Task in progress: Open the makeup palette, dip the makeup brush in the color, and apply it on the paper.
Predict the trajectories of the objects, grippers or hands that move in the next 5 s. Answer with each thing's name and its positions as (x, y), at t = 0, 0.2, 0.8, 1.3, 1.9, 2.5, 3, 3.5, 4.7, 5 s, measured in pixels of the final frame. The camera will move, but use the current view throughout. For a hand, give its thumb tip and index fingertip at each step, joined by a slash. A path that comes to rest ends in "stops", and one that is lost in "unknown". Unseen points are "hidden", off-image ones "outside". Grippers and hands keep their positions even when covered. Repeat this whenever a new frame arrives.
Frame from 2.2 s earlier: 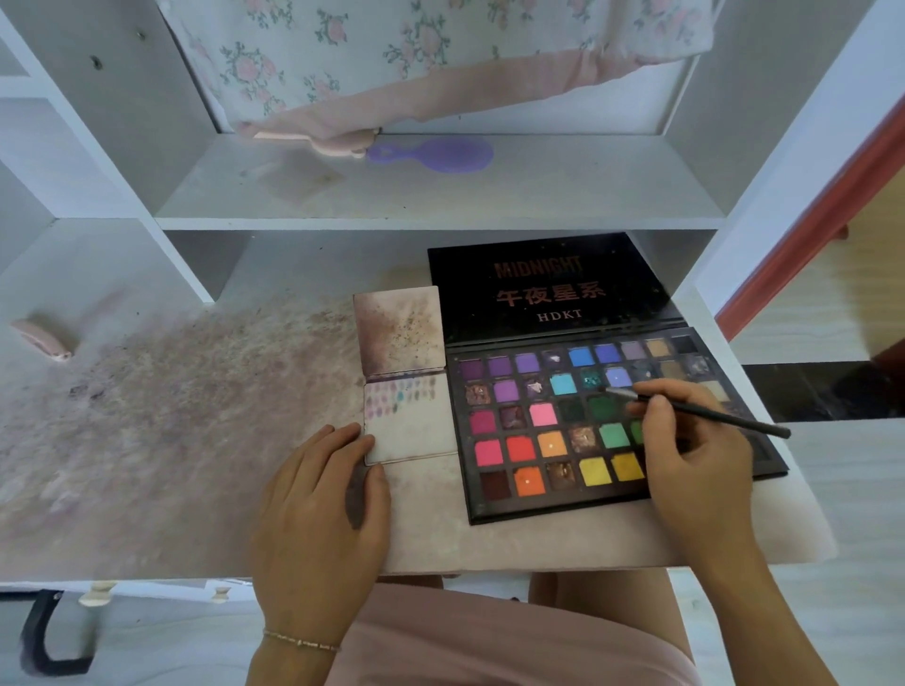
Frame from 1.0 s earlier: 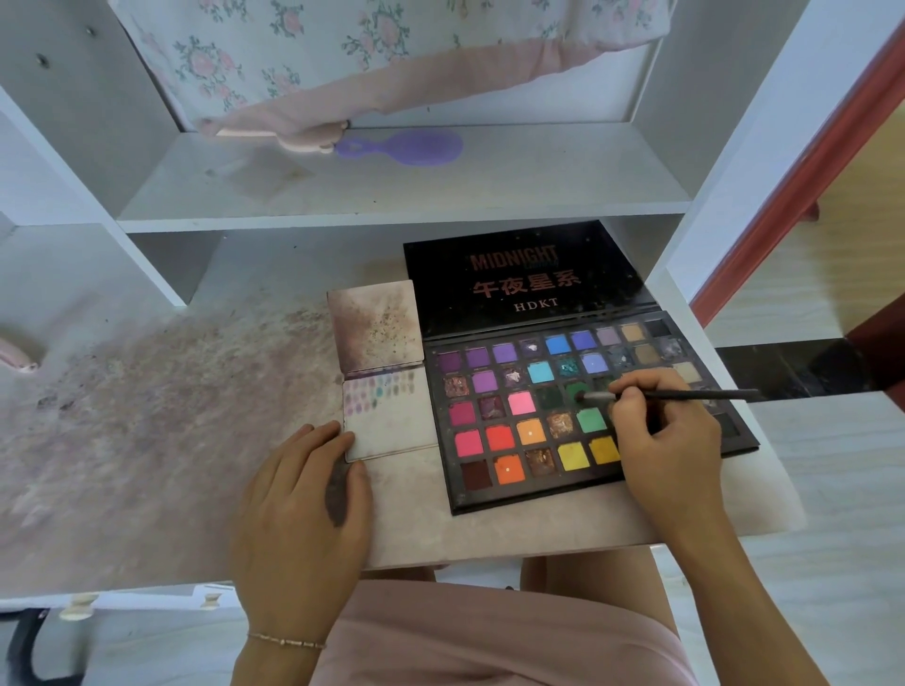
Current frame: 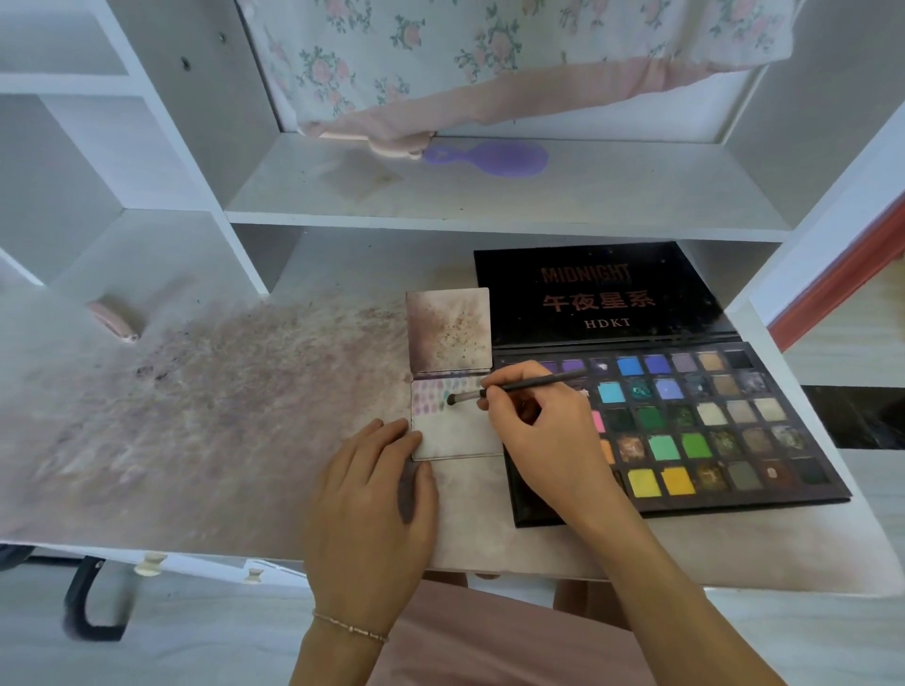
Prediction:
black makeup brush: (516, 385) (516, 387) (513, 388) (512, 387) (549, 380) (777, 423) (775, 428) (786, 430) (524, 380) (521, 386)
right hand: (486, 387)/(481, 387) (485, 388)/(479, 389) (482, 389)/(476, 390) (482, 388)/(476, 389) (515, 375)/(498, 364) (710, 406)/(713, 408) (718, 417)/(714, 416) (723, 417)/(724, 424) (492, 383)/(484, 380) (490, 388)/(482, 386)

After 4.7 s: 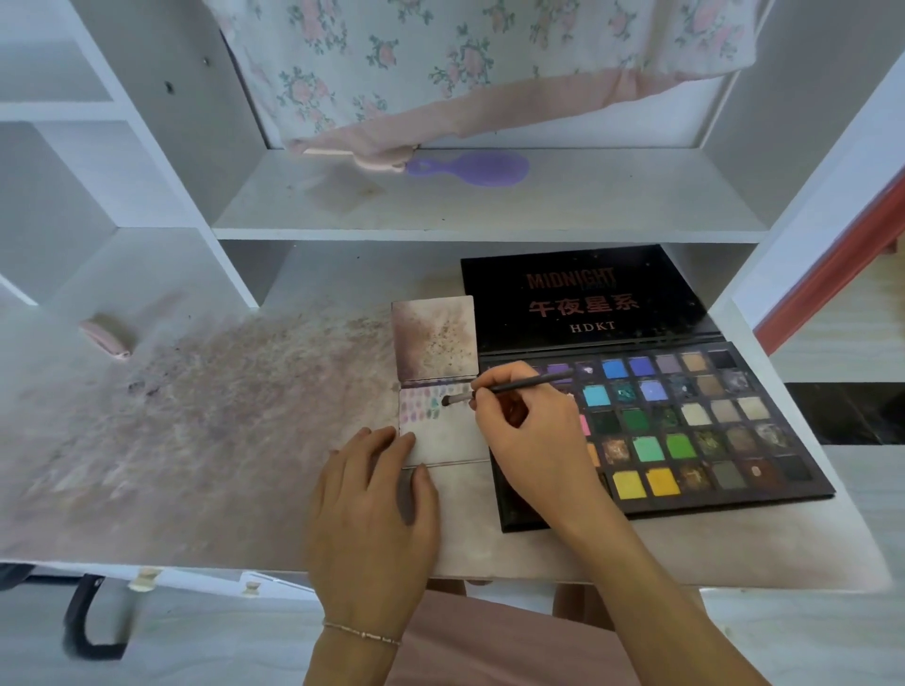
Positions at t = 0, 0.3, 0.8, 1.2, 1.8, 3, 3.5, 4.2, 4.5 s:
black makeup brush: (508, 386) (505, 391) (501, 394) (500, 392) (501, 392) (802, 453) (783, 457) (781, 457) (681, 448)
right hand: (476, 389)/(469, 387) (475, 394)/(467, 393) (471, 400)/(463, 398) (471, 397)/(463, 396) (472, 396)/(464, 395) (755, 422)/(744, 405) (735, 433)/(727, 427) (729, 430)/(719, 423) (633, 426)/(627, 422)

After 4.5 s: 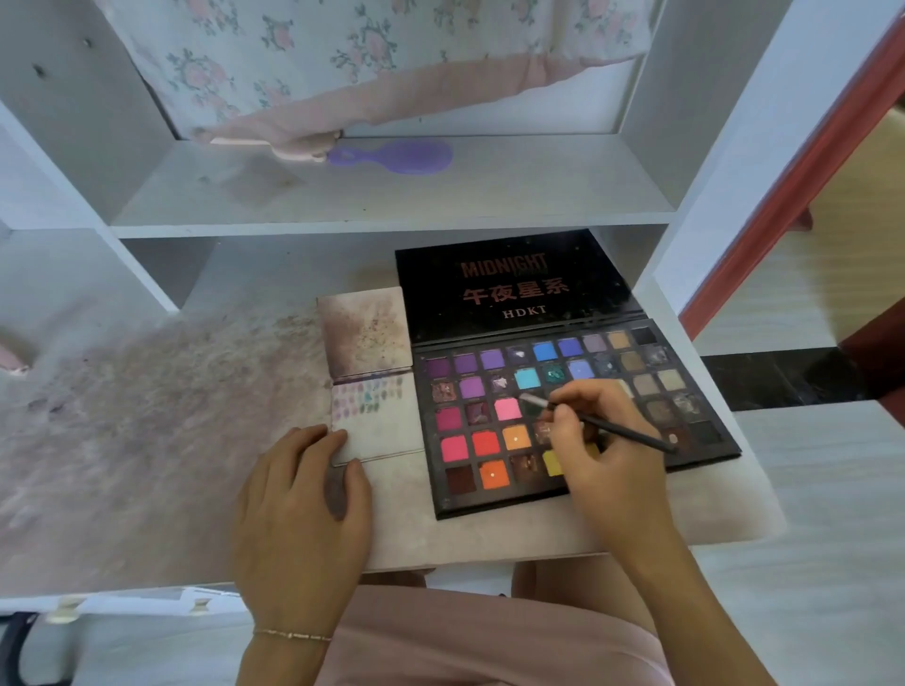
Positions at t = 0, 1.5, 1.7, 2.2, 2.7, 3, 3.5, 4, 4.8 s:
black makeup brush: (597, 423) (470, 414) (566, 422) (722, 416) (717, 415) (716, 415) (712, 415) (461, 385) (446, 391)
right hand: (554, 405)/(547, 402) (436, 405)/(425, 402) (528, 402)/(511, 391) (688, 397)/(680, 379) (675, 400)/(674, 390) (675, 398)/(673, 389) (658, 395)/(655, 382) (425, 387)/(419, 383) (417, 395)/(407, 394)

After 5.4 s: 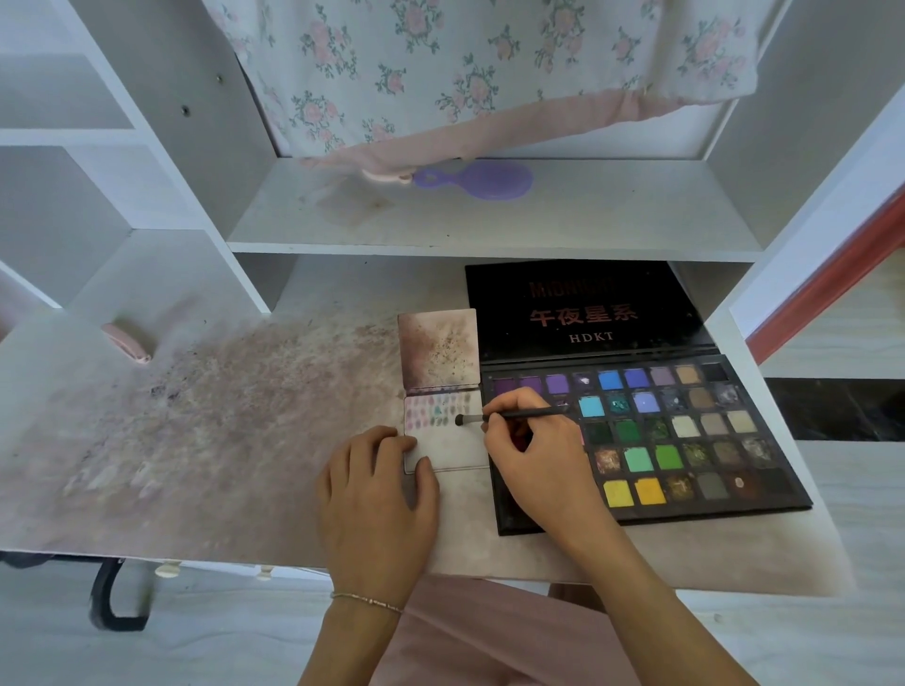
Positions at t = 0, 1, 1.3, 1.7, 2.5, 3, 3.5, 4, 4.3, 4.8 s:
black makeup brush: (513, 414) (593, 416) (678, 446) (767, 452) (806, 465) (799, 464) (596, 436) (536, 407) (527, 411) (522, 412)
left hand: (422, 461)/(411, 451) (420, 461)/(410, 445) (425, 463)/(402, 433) (452, 466)/(405, 424) (457, 469)/(404, 419) (456, 468)/(402, 420) (453, 466)/(402, 412) (446, 463)/(406, 432) (449, 466)/(406, 406) (452, 457)/(397, 361)
right hand: (486, 414)/(481, 415) (557, 403)/(545, 388) (630, 422)/(628, 414) (726, 430)/(723, 415) (760, 435)/(765, 428) (751, 434)/(758, 429) (559, 417)/(546, 408) (502, 404)/(498, 405) (495, 410)/(490, 413) (492, 412)/(487, 415)

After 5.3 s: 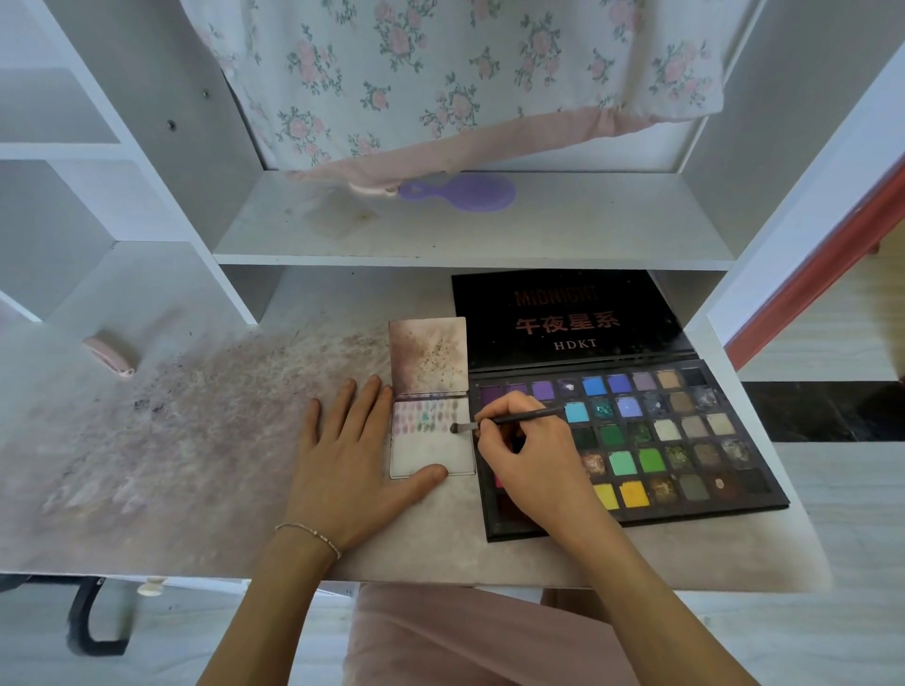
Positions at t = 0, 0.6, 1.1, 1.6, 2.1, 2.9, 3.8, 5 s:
black makeup brush: (508, 419) (578, 417) (600, 411) (583, 409) (558, 423) (569, 413) (449, 401) (449, 401)
black eyeshadow palette: (597, 395) (597, 395) (589, 374) (586, 367) stops
small paper swatch notepad: (430, 396) (430, 396) (429, 378) stops
left hand: (440, 465)/(385, 369) (441, 459)/(385, 368) (445, 440)/(386, 357) (380, 356)/(385, 351) (392, 356)/(396, 357) stops
right hand: (479, 418)/(473, 422) (540, 405)/(530, 396) (564, 397)/(558, 385) (547, 402)/(537, 407) (529, 426)/(521, 433) (536, 414)/(525, 413) (427, 404)/(421, 407) (426, 405)/(419, 406)

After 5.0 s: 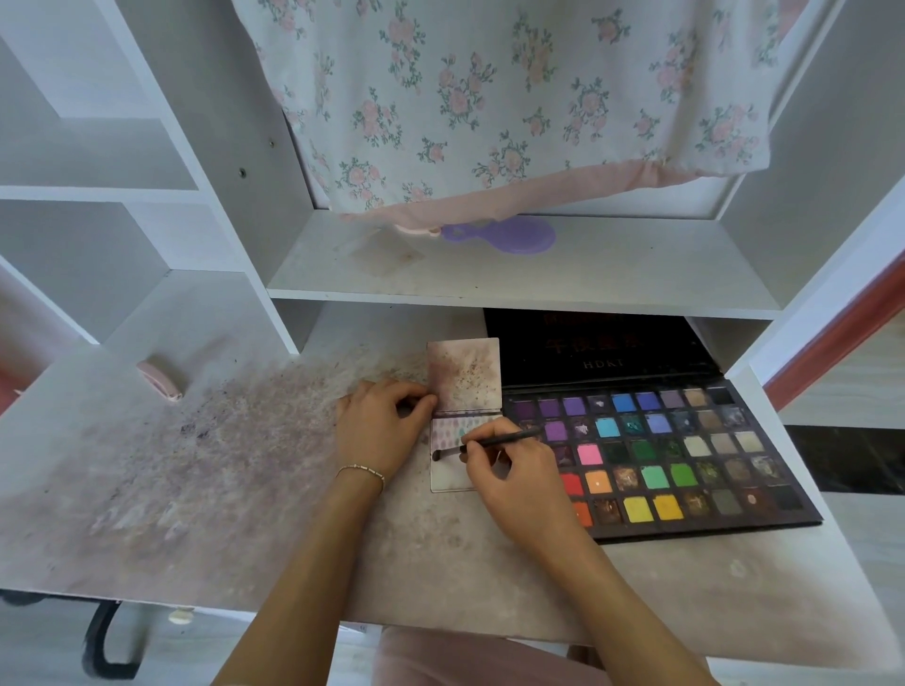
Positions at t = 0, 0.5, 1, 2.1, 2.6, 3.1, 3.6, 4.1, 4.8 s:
black makeup brush: (488, 441) (597, 448) (657, 485) (597, 453) (501, 439) (494, 442) (495, 445) (495, 443) (550, 441)
right hand: (465, 444)/(458, 445) (559, 431)/(549, 425) (607, 474)/(594, 468) (552, 452)/(553, 450) (474, 440)/(475, 441) (471, 444)/(469, 446) (470, 445)/(472, 451) (471, 446)/(471, 450) (520, 434)/(512, 418)

